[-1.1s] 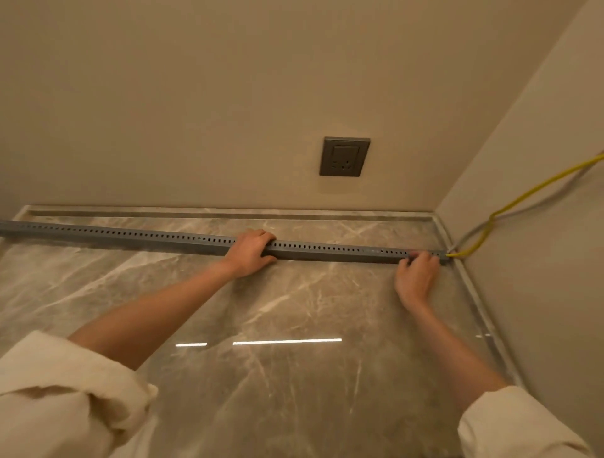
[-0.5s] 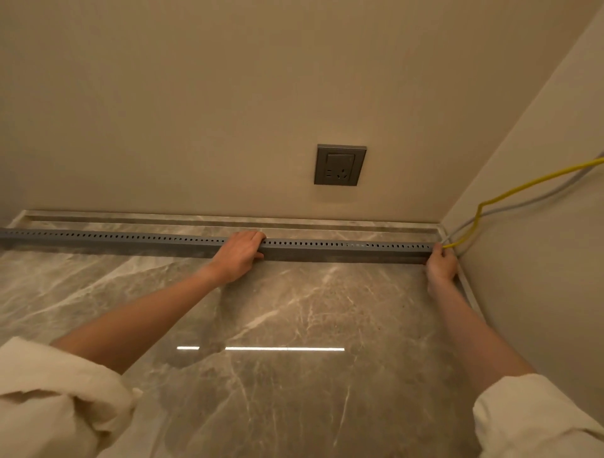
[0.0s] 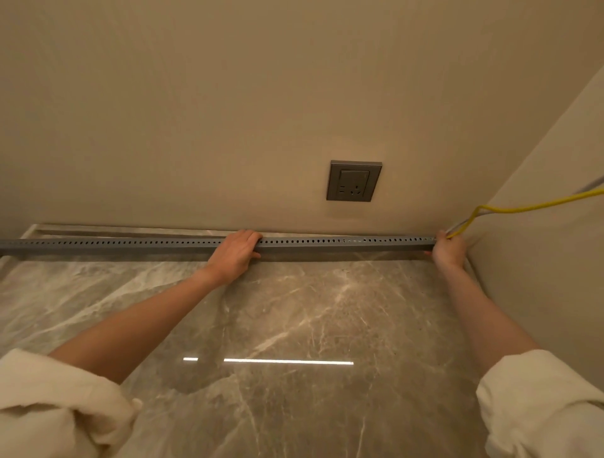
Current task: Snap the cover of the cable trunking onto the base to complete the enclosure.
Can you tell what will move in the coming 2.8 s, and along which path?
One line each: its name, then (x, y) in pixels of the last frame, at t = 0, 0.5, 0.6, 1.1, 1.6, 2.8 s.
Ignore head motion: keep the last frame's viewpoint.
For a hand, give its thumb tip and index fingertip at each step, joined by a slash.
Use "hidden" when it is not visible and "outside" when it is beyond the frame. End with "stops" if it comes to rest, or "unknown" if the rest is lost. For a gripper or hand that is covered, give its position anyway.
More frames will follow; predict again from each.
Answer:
long gray slotted cable trunking: (229, 246) (243, 234) (248, 234) (252, 232) (254, 232) (235, 235)
left hand: (260, 251)/(260, 237) (274, 241)/(275, 227) (281, 240)/(281, 225) (282, 238)/(282, 225) (286, 243)/(287, 226) (249, 232)/(243, 222)
right hand: (440, 233)/(437, 240) (464, 224)/(463, 230) (470, 223)/(470, 231) (466, 224)/(466, 235) (455, 234)/(456, 244) (408, 246)/(400, 255)

